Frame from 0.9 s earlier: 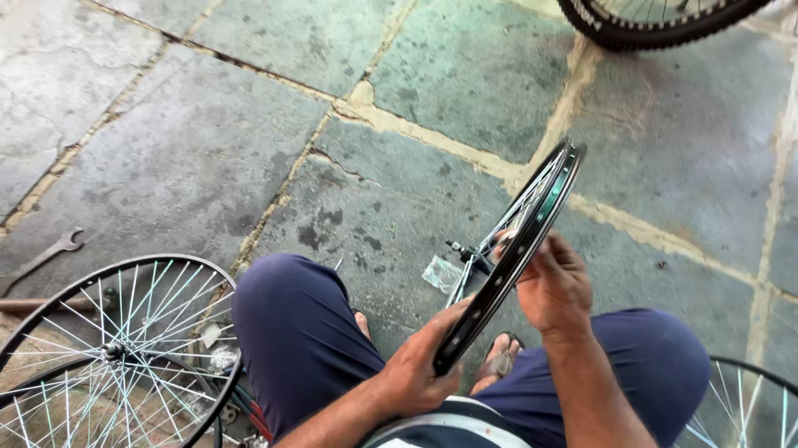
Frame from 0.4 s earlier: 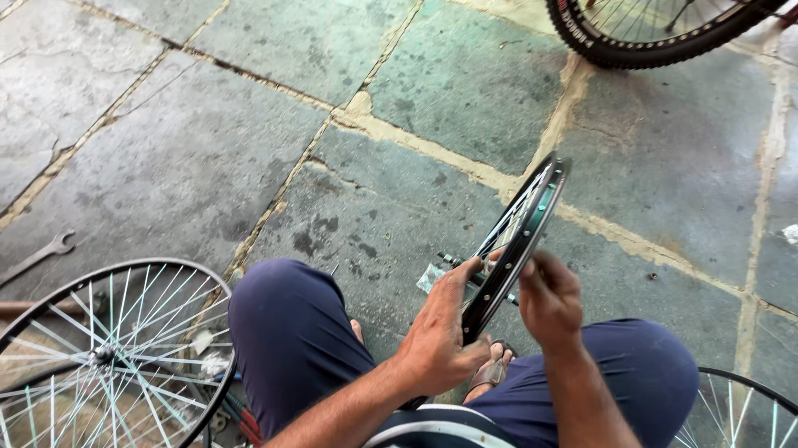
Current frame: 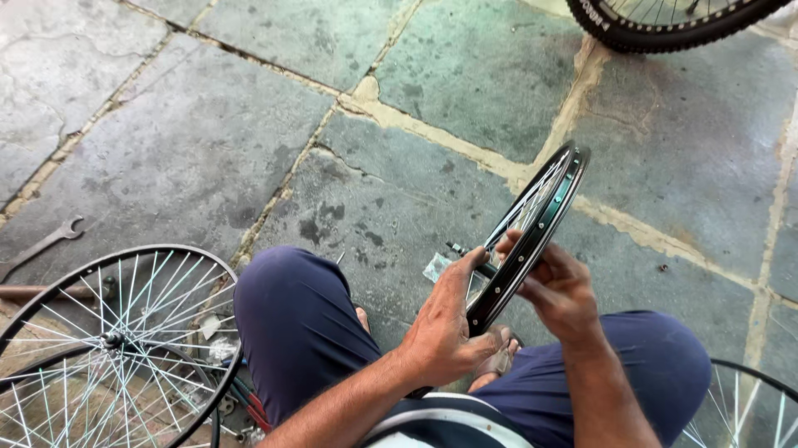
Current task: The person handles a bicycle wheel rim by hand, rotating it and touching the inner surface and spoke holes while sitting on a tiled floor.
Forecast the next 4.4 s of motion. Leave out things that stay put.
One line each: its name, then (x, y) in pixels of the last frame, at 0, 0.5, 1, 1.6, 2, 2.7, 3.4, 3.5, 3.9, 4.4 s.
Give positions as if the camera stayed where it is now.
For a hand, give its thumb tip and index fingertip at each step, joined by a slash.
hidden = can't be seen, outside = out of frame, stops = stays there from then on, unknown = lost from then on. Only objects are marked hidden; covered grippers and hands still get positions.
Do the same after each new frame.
left hand: (504, 335)/(475, 247) (505, 334)/(465, 247) (501, 333)/(465, 248) (505, 336)/(467, 248) (505, 333)/(466, 247) (470, 354)/(475, 284) (505, 327)/(475, 239) (508, 329)/(472, 242) (504, 329)/(460, 241) (503, 333)/(458, 247)
right hand: (519, 281)/(516, 239) (501, 255)/(525, 268) (528, 254)/(504, 238) (508, 264)/(517, 258) (522, 262)/(502, 238) (550, 239)/(543, 229) (506, 279)/(504, 251) (499, 256)/(507, 250) (494, 262)/(490, 253) (512, 246)/(516, 261)

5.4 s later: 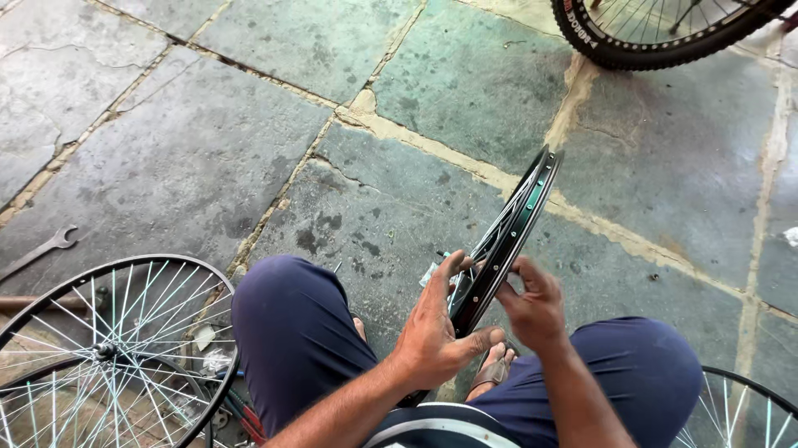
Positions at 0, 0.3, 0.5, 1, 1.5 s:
left hand: (501, 335)/(454, 250) (499, 335)/(454, 251) (495, 334)/(453, 255) (465, 337)/(469, 269) (492, 324)/(466, 239)
right hand: (492, 277)/(492, 265) (489, 291)/(484, 256) (478, 264)/(505, 257) (543, 254)/(545, 240) (515, 266)/(497, 249)

